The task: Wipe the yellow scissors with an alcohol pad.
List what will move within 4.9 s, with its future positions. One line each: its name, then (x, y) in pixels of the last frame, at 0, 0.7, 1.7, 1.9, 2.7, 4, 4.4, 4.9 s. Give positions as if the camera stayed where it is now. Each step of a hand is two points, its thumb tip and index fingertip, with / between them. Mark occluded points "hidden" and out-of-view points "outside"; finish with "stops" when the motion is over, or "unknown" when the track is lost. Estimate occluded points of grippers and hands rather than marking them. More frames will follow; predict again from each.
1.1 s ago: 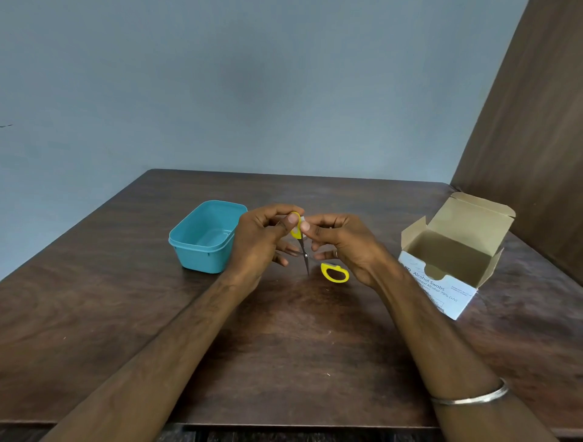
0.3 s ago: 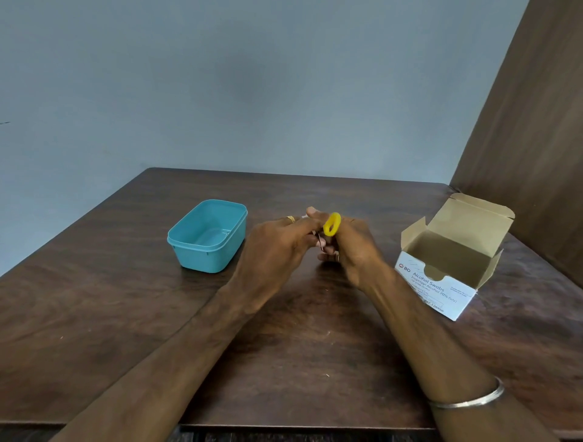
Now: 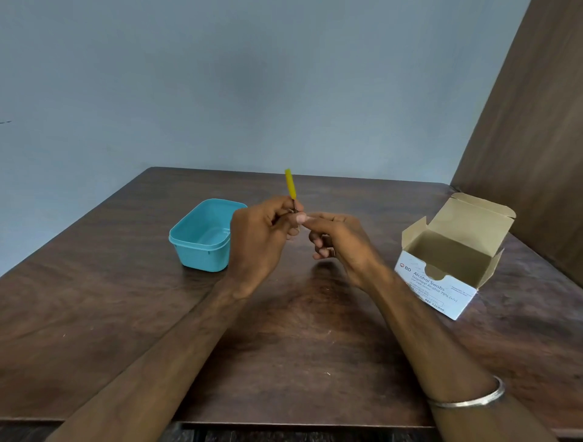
yellow-handled scissors: (294, 206) (284, 200) (313, 230) (303, 215) (287, 199) (323, 231) (315, 226) (309, 225)
white alcohol pad: hidden (319, 215) (320, 193) (322, 200) (294, 232) (342, 200) (327, 194) (320, 207)
left hand: (301, 211)/(300, 205) (282, 186)/(270, 208) (311, 226)/(316, 234) (300, 212)/(306, 217) (284, 199)/(288, 202) (324, 234)/(322, 241) (315, 232)/(318, 234) (307, 228)/(308, 227)
right hand: (301, 220)/(295, 225) (318, 202)/(326, 226) (326, 198)/(315, 204) (320, 203)/(317, 205) (294, 224)/(286, 234) (357, 179)/(339, 206) (329, 194)/(317, 198) (316, 208)/(323, 206)

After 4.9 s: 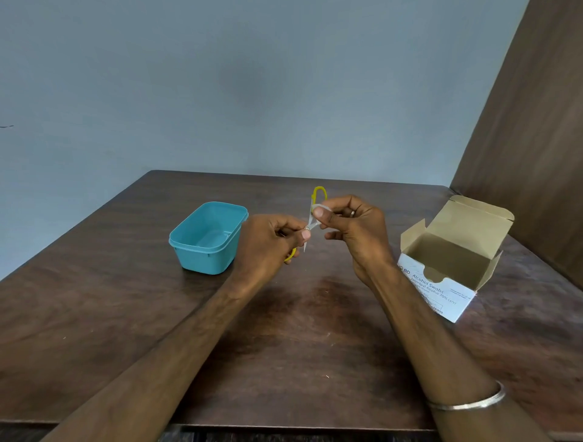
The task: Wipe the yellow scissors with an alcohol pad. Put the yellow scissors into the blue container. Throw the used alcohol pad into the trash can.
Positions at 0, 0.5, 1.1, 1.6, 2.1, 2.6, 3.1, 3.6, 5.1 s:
yellow-handled scissors: (308, 228) (308, 232) (311, 207) (299, 238) (291, 236) (243, 187) (223, 231) hidden hidden
white alcohol pad: (319, 210) (333, 203) (348, 202) (318, 222) (315, 217) (309, 239) (307, 242) (311, 247) outside
left hand: (306, 231)/(307, 230) (305, 235)/(307, 231) (284, 201)/(271, 198) (296, 211)/(288, 199) (291, 209)/(286, 200) (246, 160)/(244, 154) (229, 222)/(227, 223) (249, 199)/(249, 196) outside
right hand: (315, 211)/(322, 208) (331, 201)/(320, 204) (347, 192)/(337, 200) (314, 211)/(311, 227) (315, 210)/(306, 215) (306, 232)/(310, 249) (305, 236)/(312, 252) (306, 240)/(312, 256) outside

